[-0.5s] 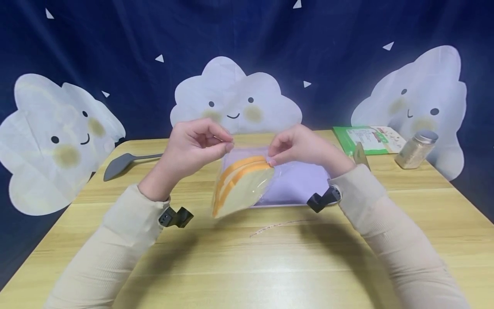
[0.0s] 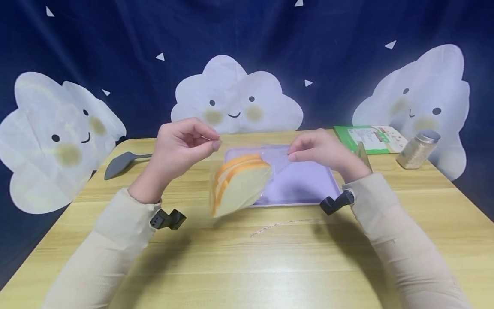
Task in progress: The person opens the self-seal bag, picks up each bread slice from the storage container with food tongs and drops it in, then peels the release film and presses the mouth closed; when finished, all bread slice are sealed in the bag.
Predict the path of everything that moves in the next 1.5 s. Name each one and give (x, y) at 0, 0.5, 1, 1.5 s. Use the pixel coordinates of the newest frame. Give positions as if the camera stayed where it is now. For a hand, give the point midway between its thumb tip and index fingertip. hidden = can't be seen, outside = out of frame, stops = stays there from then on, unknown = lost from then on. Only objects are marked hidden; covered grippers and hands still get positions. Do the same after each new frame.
clear self-seal bag with bread slices: (241, 179) (235, 171) (189, 178) (178, 175)
left hand: (214, 144) (184, 140) (130, 142) (132, 135)
right hand: (289, 155) (279, 141) (227, 149) (209, 146)

